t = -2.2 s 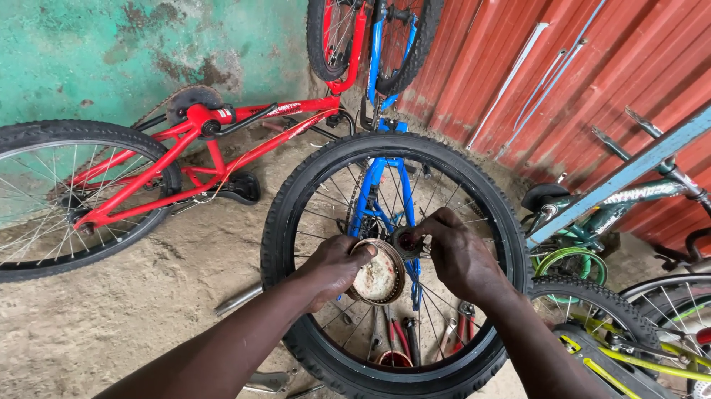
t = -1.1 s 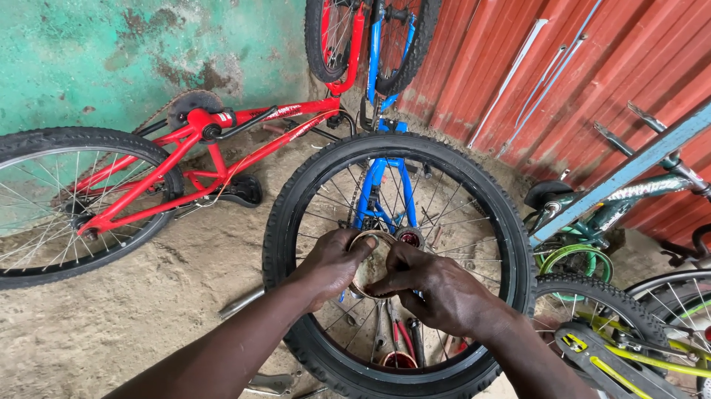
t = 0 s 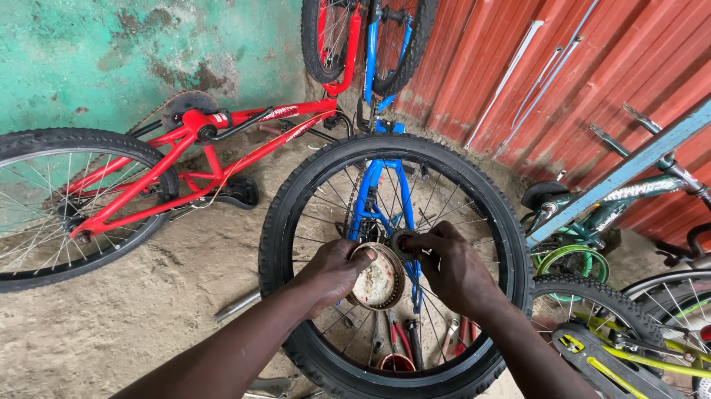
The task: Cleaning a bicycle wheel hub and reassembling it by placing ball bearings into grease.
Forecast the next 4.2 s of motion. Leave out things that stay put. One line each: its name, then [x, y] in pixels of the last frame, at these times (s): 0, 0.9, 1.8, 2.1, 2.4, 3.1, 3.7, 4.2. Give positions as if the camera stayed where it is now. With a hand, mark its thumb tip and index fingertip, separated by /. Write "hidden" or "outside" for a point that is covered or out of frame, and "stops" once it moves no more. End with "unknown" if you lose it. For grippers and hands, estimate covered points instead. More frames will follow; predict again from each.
left hand: [366, 251]/[365, 266] [368, 251]/[364, 268] [368, 249]/[366, 267] [366, 250]/[363, 267] [366, 251]/[364, 267] [376, 245]/[371, 243] [372, 247]/[361, 239] [368, 248]/[363, 253]
right hand: [424, 258]/[407, 248] [426, 257]/[407, 246] [421, 256]/[404, 249] [420, 256]/[404, 245] [422, 257]/[406, 251] [408, 291]/[380, 293] [402, 283]/[386, 280] [423, 252]/[424, 251]

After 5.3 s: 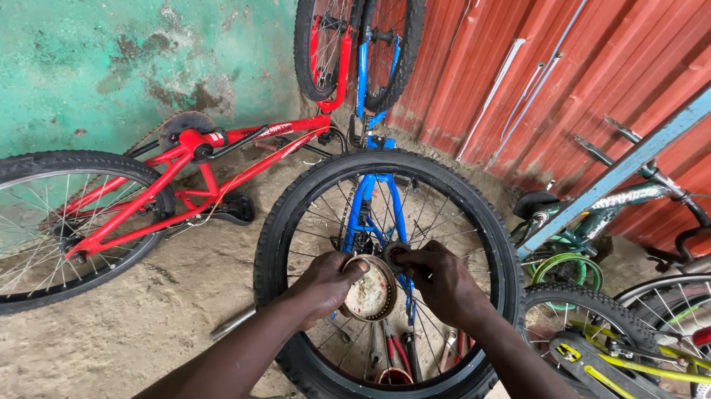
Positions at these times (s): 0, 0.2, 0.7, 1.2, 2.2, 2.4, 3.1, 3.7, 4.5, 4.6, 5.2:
right hand: [413, 271]/[398, 263] [418, 268]/[401, 263] [414, 264]/[395, 254] [415, 251]/[401, 261] [406, 309]/[375, 316] [404, 294]/[381, 299] [409, 282]/[402, 253] [398, 285]/[399, 257] [410, 273]/[395, 263] [401, 285]/[388, 282] [406, 309]/[373, 314]

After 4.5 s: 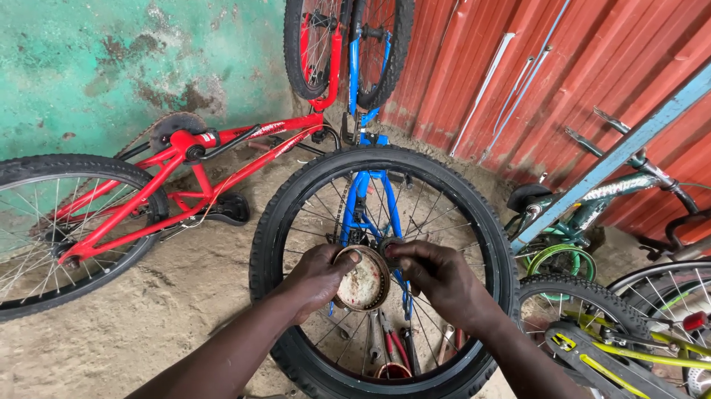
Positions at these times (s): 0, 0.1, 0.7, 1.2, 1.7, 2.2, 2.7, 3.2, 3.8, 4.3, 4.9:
right hand: [403, 269]/[388, 260] [393, 281]/[381, 278] [399, 305]/[367, 311] [380, 285]/[385, 282] [402, 264]/[407, 263] [396, 260]/[401, 257] [396, 259]/[397, 258] [394, 270]/[390, 258] [398, 281]/[388, 256] [412, 267]/[401, 250] [410, 269]/[386, 254]

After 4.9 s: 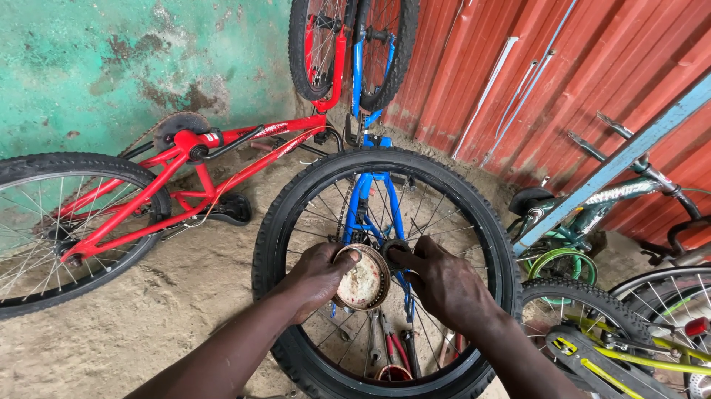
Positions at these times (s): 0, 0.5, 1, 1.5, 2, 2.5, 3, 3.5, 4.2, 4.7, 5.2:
right hand: [413, 270]/[389, 255] [414, 263]/[399, 248] [405, 277]/[392, 274] [397, 285]/[384, 281] [393, 285]/[397, 270] [414, 260]/[418, 247] [431, 243]/[427, 229] [425, 252]/[416, 242] [417, 261]/[396, 253] [417, 253]/[396, 252] [428, 251]/[400, 252]

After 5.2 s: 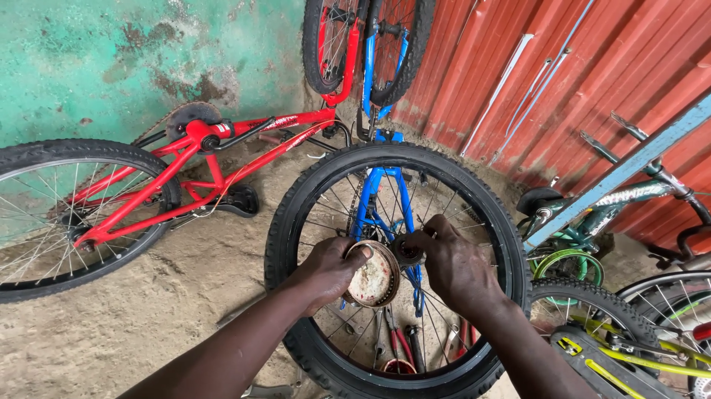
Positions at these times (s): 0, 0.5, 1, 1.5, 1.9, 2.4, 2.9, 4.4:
right hand: [437, 243]/[409, 244] [441, 240]/[413, 240] [426, 256]/[406, 251] [426, 255]/[407, 243] [420, 259]/[400, 248] [414, 270]/[388, 269] [416, 272]/[393, 272] [420, 248]/[419, 242]

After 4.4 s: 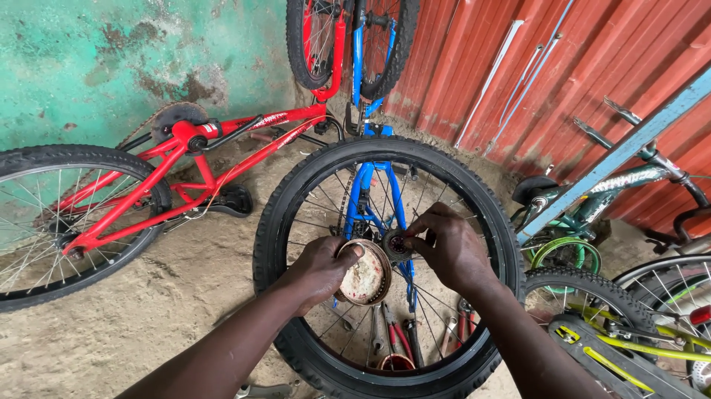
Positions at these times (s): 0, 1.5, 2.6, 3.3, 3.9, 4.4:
round tin lid with ball bearings: [362, 273] [358, 270] [355, 267] [351, 275] [372, 293] [391, 280]
left hand: [353, 245]/[352, 259] [348, 244]/[347, 260] [348, 242]/[346, 258] [346, 249]/[345, 263] [367, 267]/[368, 277] [373, 252]/[386, 256]
right hand: [412, 244]/[411, 238] [403, 245]/[402, 242] [426, 233]/[419, 223] [430, 251]/[421, 225] [406, 274]/[422, 244] [443, 255]/[452, 236]

